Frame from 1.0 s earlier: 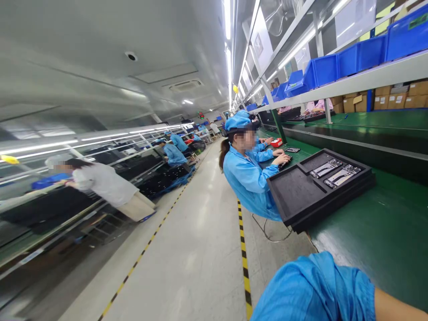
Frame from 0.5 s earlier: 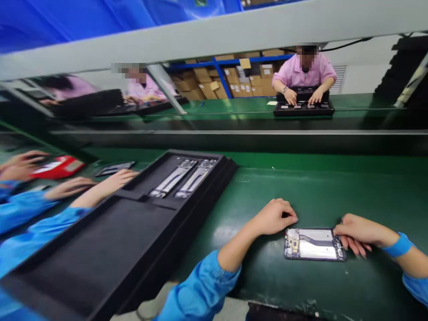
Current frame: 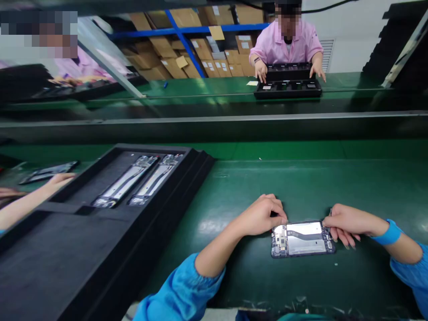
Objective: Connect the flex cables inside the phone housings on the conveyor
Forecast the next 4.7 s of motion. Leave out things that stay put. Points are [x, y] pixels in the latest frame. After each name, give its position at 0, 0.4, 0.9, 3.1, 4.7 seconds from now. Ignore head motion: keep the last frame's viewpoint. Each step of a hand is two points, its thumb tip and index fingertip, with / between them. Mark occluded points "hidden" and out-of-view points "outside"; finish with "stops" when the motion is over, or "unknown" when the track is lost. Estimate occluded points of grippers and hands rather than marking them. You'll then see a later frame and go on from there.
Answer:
open phone housing with flex cable: [303, 239] [303, 239] [302, 238] [317, 233] [306, 227]
left hand: [287, 222]/[287, 225] [287, 223]/[287, 225] [287, 223]/[287, 224] [311, 220]/[307, 217] [309, 208]/[306, 199]
right hand: [326, 227]/[335, 242] [328, 228]/[336, 244] [328, 227]/[334, 244] [316, 222]/[324, 238] [313, 206]/[314, 214]

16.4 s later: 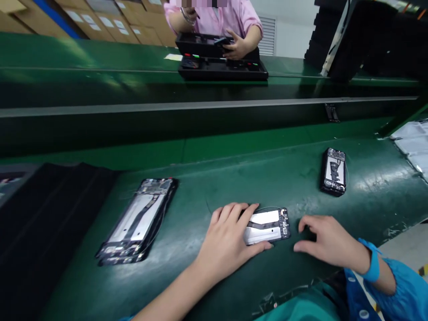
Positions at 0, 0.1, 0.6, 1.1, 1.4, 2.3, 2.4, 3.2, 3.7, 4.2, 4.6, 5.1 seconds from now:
open phone housing with flex cable: [257, 226] [257, 224] [260, 229] [267, 228] [264, 230] [261, 231] [261, 232] [262, 231] [262, 229] [261, 229] [262, 229] [264, 231]
left hand: [269, 242]/[258, 206] [269, 241]/[258, 206] [271, 244]/[261, 211] [282, 217]/[276, 203] [279, 212]/[276, 215] [279, 217]/[277, 222] [279, 217]/[277, 223] [279, 211]/[278, 216] [279, 214]/[282, 204] [282, 243]/[285, 215] stops
right hand: [299, 231]/[303, 224] [305, 217]/[313, 216] [307, 204]/[310, 206] [300, 215]/[307, 222] [292, 224]/[302, 232] [287, 218]/[293, 234] [287, 218]/[293, 234] [288, 216]/[291, 228] [293, 201]/[295, 216] [294, 205]/[303, 214] [286, 206]/[294, 215] [286, 206]/[296, 223]

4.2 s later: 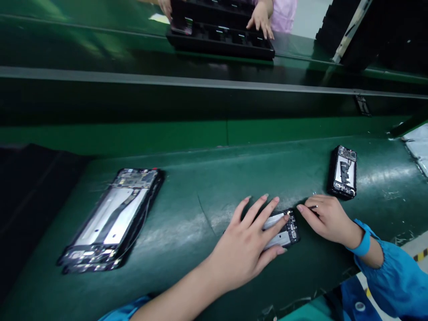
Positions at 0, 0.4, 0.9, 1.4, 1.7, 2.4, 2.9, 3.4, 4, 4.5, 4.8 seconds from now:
open phone housing with flex cable: [262, 232] [262, 228] [264, 231] [258, 236] [257, 247] [261, 244] [264, 245] [266, 245] [276, 247] [282, 252] [288, 254]
left hand: [284, 249]/[289, 218] [284, 251]/[289, 218] [284, 248]/[286, 219] [285, 247]/[286, 221] [243, 224]/[245, 225] [246, 225]/[248, 229] [249, 226]/[247, 229] [256, 221]/[257, 227] [279, 211]/[281, 214] [277, 212]/[276, 212] [275, 217]/[271, 218]
right hand: [299, 208]/[308, 217] [291, 209]/[297, 218] [289, 207]/[299, 225] [291, 215]/[298, 229] [292, 215]/[298, 230] [291, 217]/[296, 230] [290, 216]/[296, 230] [290, 215]/[294, 229] [288, 214]/[291, 227] [290, 208]/[290, 222] [297, 204]/[286, 204]

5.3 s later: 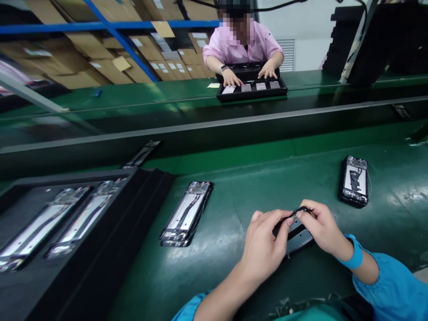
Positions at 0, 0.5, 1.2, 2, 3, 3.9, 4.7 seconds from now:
open phone housing with flex cable: [293, 232] [275, 147] [282, 145] stops
open phone housing with flex cable: [187, 212] [188, 211] [263, 218] [279, 241] [276, 251] [276, 248] [277, 248]
left hand: [290, 220]/[295, 219] [205, 188]/[186, 187] [249, 205]/[238, 192] [296, 234]/[303, 217] [292, 229]/[293, 232] [295, 234]/[293, 239] [295, 234]/[294, 240]
right hand: [296, 213]/[303, 223] [291, 149]/[287, 154] [279, 221]/[287, 211] [307, 248]/[317, 250] [308, 255]/[324, 263] [303, 237]/[311, 256] [305, 236]/[312, 253]

